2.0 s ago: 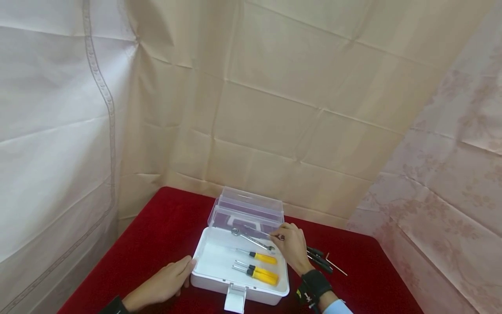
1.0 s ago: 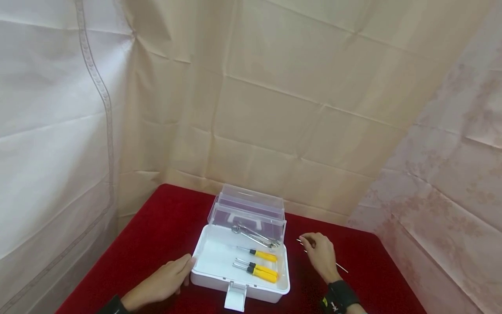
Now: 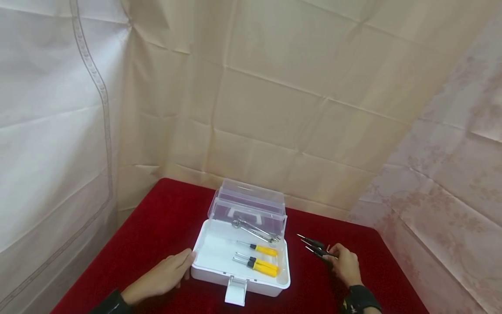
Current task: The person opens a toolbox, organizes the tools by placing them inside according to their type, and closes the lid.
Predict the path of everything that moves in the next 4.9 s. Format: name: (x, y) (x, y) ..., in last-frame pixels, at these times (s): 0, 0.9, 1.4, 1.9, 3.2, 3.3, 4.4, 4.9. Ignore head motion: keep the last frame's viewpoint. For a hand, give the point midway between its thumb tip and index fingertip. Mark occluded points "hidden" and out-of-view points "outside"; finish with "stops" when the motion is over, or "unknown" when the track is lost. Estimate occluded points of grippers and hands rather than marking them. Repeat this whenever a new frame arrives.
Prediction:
black-handled screwdriver: (317, 249) (323, 239) (318, 233) (315, 229) (311, 221) (310, 221) (297, 216) (290, 213)
right hand: (328, 256) (329, 244) (325, 239) (322, 234) (317, 227) (316, 226) (302, 220) (295, 218)

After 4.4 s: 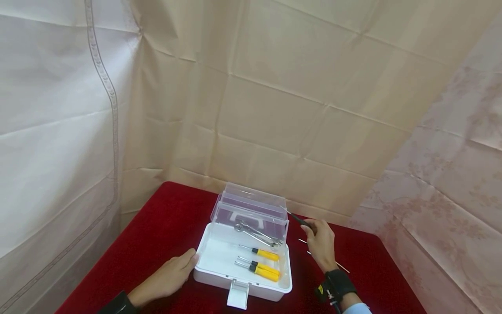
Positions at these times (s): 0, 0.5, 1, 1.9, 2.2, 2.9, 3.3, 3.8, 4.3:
black-handled screwdriver: (299, 220) (292, 217) (287, 215) (276, 213) (270, 214) stops
right hand: (303, 224) (297, 222) (292, 220) (284, 216) (283, 216) (327, 269) (332, 273) (336, 271) (335, 266)

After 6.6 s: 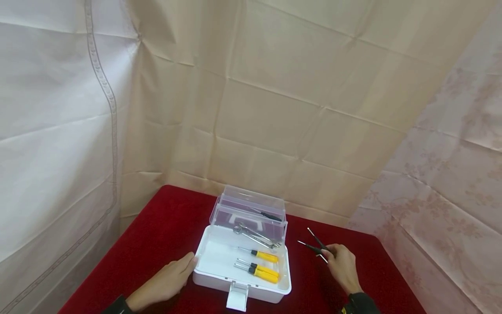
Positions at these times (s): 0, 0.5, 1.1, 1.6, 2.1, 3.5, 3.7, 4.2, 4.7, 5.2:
black-handled screwdriver: (321, 243) (320, 240) (317, 237) (312, 234) (311, 232) (302, 225) (301, 225) (296, 224) (290, 221) (283, 217)
right hand: (325, 250) (324, 246) (319, 242) (316, 239) (315, 238) (304, 229) (303, 228) (297, 226) (292, 224) (286, 221)

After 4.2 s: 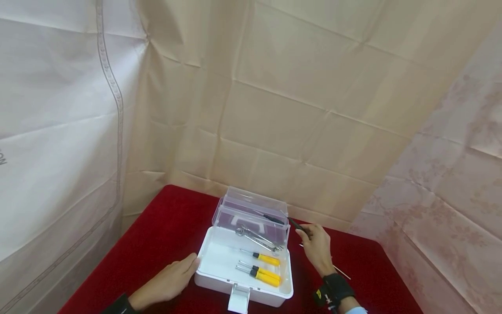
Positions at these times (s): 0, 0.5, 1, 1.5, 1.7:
black-handled screwdriver: (298, 227) (293, 224) (286, 220) (281, 217) (278, 216)
right hand: (299, 229) (294, 227) (289, 224) (284, 221) (281, 221)

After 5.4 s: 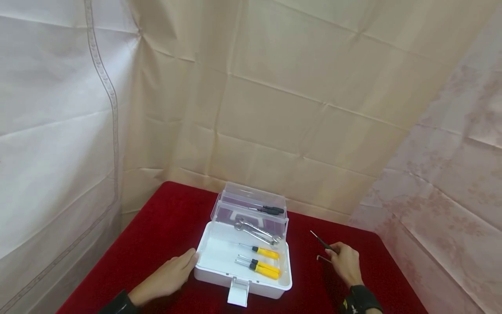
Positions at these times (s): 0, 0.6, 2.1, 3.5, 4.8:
black-handled screwdriver: (325, 244) (323, 240) (315, 231) (311, 224) (299, 219)
right hand: (329, 250) (328, 244) (318, 234) (314, 229) (302, 222)

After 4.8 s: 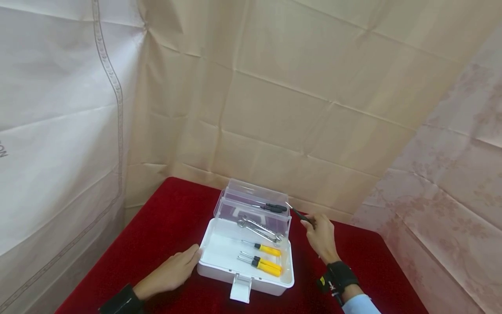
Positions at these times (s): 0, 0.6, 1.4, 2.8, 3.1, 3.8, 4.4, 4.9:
black-handled screwdriver: (302, 217) (290, 211) (282, 207) (274, 206) stops
right hand: (304, 220) (292, 215) (285, 211) (287, 212) (322, 234) (339, 266) (344, 271) (347, 270)

